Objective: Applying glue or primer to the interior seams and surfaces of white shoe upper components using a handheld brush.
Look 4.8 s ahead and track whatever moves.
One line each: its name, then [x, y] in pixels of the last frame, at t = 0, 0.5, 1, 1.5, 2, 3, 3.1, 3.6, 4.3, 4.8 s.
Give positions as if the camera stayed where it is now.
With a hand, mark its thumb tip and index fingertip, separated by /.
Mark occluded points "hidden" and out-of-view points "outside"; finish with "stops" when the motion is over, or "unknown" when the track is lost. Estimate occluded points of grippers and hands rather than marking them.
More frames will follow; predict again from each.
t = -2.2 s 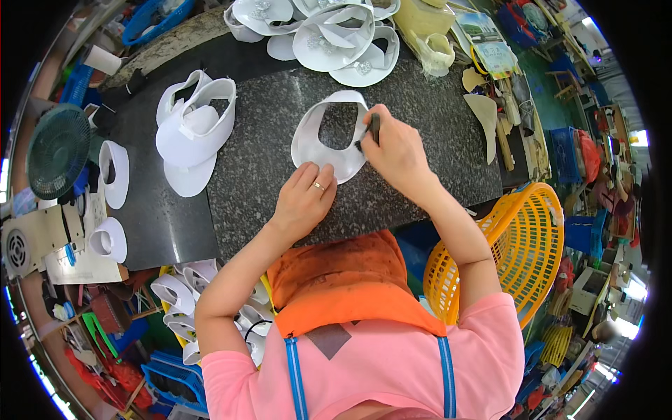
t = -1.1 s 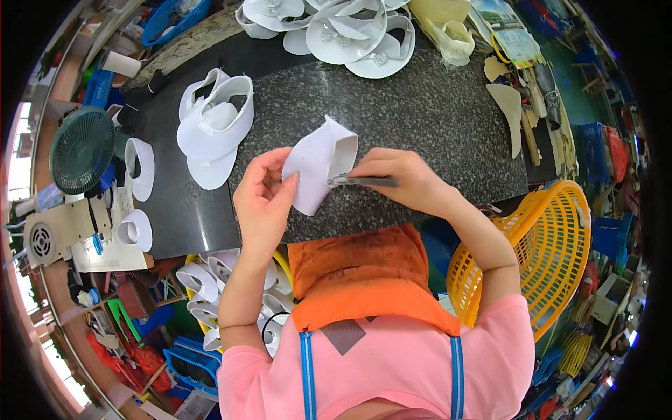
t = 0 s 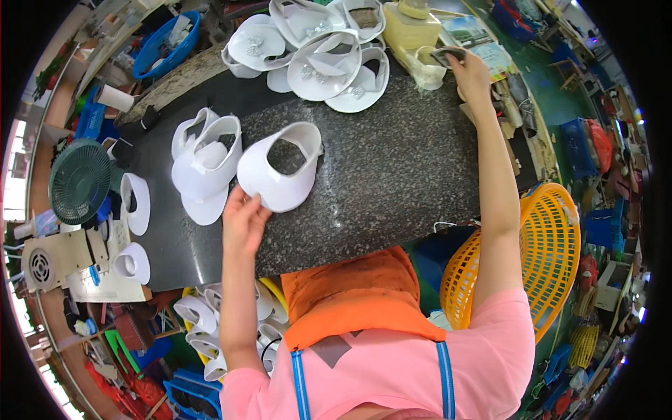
dark flat glue brush: [448, 55] [364, 135] [345, 169] [372, 170] [290, 169] [450, 58] [437, 52] [400, 108] [327, 173] [335, 171]
white shoe upper: [279, 166] [287, 182] [265, 199] [155, 250] stops
white shoe upper: [207, 160] [207, 160] [207, 160] [207, 160] [244, 157] [289, 143] [309, 146] [316, 168] [309, 171] [311, 171]
left hand: [257, 196]/[253, 177] [277, 211]/[268, 194] [260, 220]/[253, 202] [158, 265]/[140, 268] [272, 177]/[259, 168] [276, 179]/[282, 174] [294, 179]/[301, 176] [303, 210]/[307, 198] [306, 216]/[305, 208] [308, 216]/[312, 203]
right hand: [448, 55]/[449, 50] [367, 127]/[358, 118] [351, 172]/[343, 158] [375, 164]/[367, 151] [284, 161]/[265, 151] [449, 54]/[448, 50] [434, 52]/[440, 50] [407, 96]/[398, 90] [339, 178]/[321, 174] [343, 170]/[332, 172]

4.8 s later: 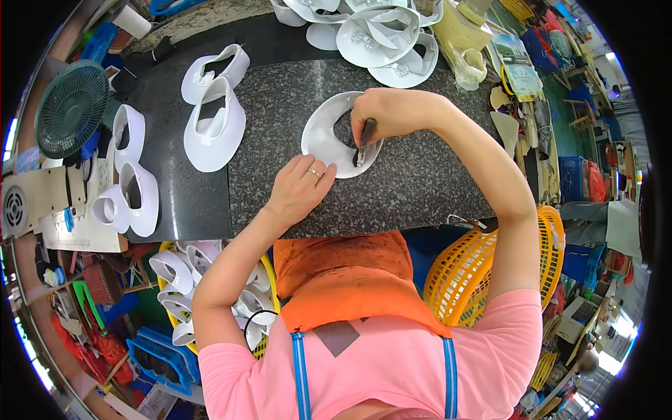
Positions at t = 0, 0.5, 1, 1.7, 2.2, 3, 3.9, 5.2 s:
dark flat glue brush: [365, 140] [367, 127] [404, 120] [353, 134] [337, 146] [497, 61] [356, 143] [427, 126]
white shoe upper: [339, 134] [339, 135] [337, 134] [330, 138] [332, 136] [307, 136] [332, 139] [149, 88]
left hand: [323, 182]/[331, 168] [322, 180]/[331, 167] [323, 180]/[330, 167] [329, 177]/[331, 168] [327, 179]/[331, 169] [261, 174]/[259, 162] [289, 158]/[291, 141] [156, 113]/[145, 114]
right hand: [374, 141]/[362, 140] [379, 125]/[367, 119] [400, 86]/[385, 96] [363, 139]/[367, 140] [356, 153]/[358, 152] [493, 49]/[496, 44] [363, 147]/[354, 137] [429, 127]/[431, 100]

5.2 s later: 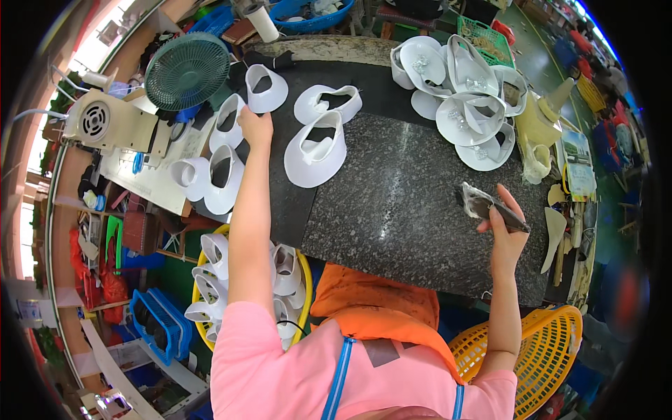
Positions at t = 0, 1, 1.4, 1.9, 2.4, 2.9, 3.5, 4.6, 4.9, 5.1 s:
dark flat glue brush: [490, 208] [405, 173] [407, 156] [552, 159] [516, 191] [407, 205] [441, 209] [543, 188] [420, 219] [404, 226]
white shoe upper: [316, 150] [337, 187] [278, 176] [358, 134] [413, 197] [408, 203] [409, 205] [385, 196] [383, 201] [366, 192]
white shoe upper: [328, 104] [345, 134] [362, 110] [376, 111] stops
left hand: [263, 114]/[252, 110] [307, 192]/[316, 187] [249, 185]/[250, 178] [345, 178]/[342, 159] [382, 231]/[392, 219] [380, 236]/[386, 229] [382, 234]/[386, 228] [357, 201]/[360, 180] [358, 205]/[363, 186] [352, 179]/[356, 161]
right hand: [492, 208]/[499, 186] [391, 154]/[388, 174] [391, 136]/[395, 154] [553, 159]/[555, 153] [529, 187]/[523, 173] [413, 211]/[405, 199] [454, 211]/[443, 207] [545, 185]/[550, 176] [423, 220]/[418, 207] [413, 228]/[405, 218]

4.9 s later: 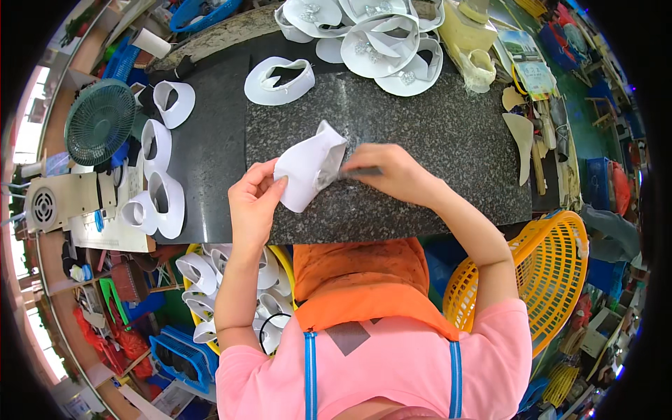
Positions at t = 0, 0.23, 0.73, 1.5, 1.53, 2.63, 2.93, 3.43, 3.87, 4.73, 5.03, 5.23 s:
dark flat glue brush: [357, 172] [343, 185] [327, 133] [401, 124] [394, 131] [406, 134] [392, 123] [389, 127] [388, 128] [390, 136] stops
white shoe upper: [311, 167] [290, 165] [309, 141] [310, 164] [308, 165] [296, 140] [302, 144] [297, 146] [293, 147] [290, 149] stops
left hand: [284, 181]/[283, 160] [268, 158]/[269, 138] [289, 115]/[299, 108] [301, 201]/[311, 191] [303, 208]/[312, 198] [281, 174]/[272, 163] [282, 179]/[274, 170] [280, 181]/[271, 172] [276, 180]/[268, 169] [275, 184]/[265, 173] stops
right hand: [361, 172]/[349, 160] [354, 183]/[340, 177] [340, 147]/[329, 134] [412, 108]/[402, 92] [401, 120]/[392, 105] [417, 128]/[415, 112] [403, 117]/[402, 103] [401, 119]/[401, 108] [401, 120]/[400, 111] [409, 112]/[409, 117] [398, 112]/[403, 121] [397, 115]/[405, 121]

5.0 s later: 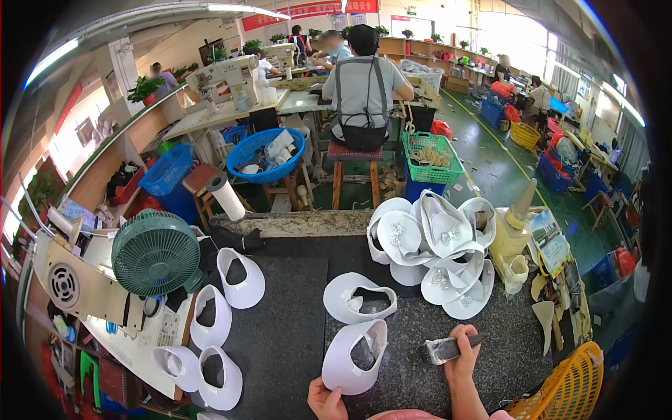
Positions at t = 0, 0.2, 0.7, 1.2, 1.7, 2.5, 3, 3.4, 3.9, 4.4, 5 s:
dark flat glue brush: [449, 349] [452, 350] [453, 349] [457, 348] [455, 349] [454, 351] [454, 351] [453, 351] [453, 351] [454, 351] [465, 355]
left hand: [339, 389]/[327, 377] [339, 390]/[328, 378] [339, 394]/[329, 383] [342, 396]/[332, 384] [341, 397]/[329, 386] [341, 396]/[328, 385] [341, 395]/[328, 385] [341, 394]/[329, 382] [338, 392]/[323, 383] [333, 386]/[321, 375] [328, 378]/[317, 369]
right hand: [459, 332]/[462, 337] [459, 334]/[462, 337] [467, 330]/[467, 336] [476, 324]/[464, 338] [482, 322]/[463, 337] [481, 323]/[463, 337] [480, 324]/[463, 337] [480, 322]/[461, 337] [480, 323]/[462, 337] [480, 323]/[466, 335] [490, 329]/[478, 341]

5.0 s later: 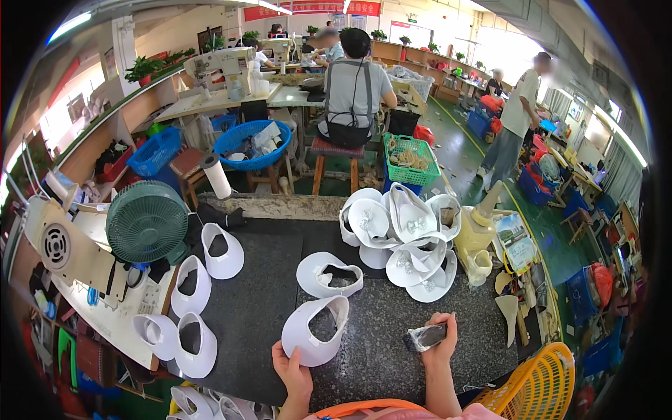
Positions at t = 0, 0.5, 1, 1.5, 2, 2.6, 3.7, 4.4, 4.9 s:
dark flat glue brush: [427, 337] [428, 338] [429, 338] [433, 342] [448, 356] [453, 357] [486, 255] [485, 256] [502, 262]
white shoe upper: [315, 331] [315, 330] [315, 330] [302, 330] [306, 337] [318, 333] [294, 338] [285, 346] [289, 349]
right hand: [452, 314]/[440, 325] [453, 315]/[441, 326] [456, 313]/[443, 324] [459, 318]/[448, 328] [477, 335]/[464, 344] [480, 334]/[469, 341] [490, 253]/[495, 255] [491, 261]/[489, 251] [499, 265]/[500, 256]

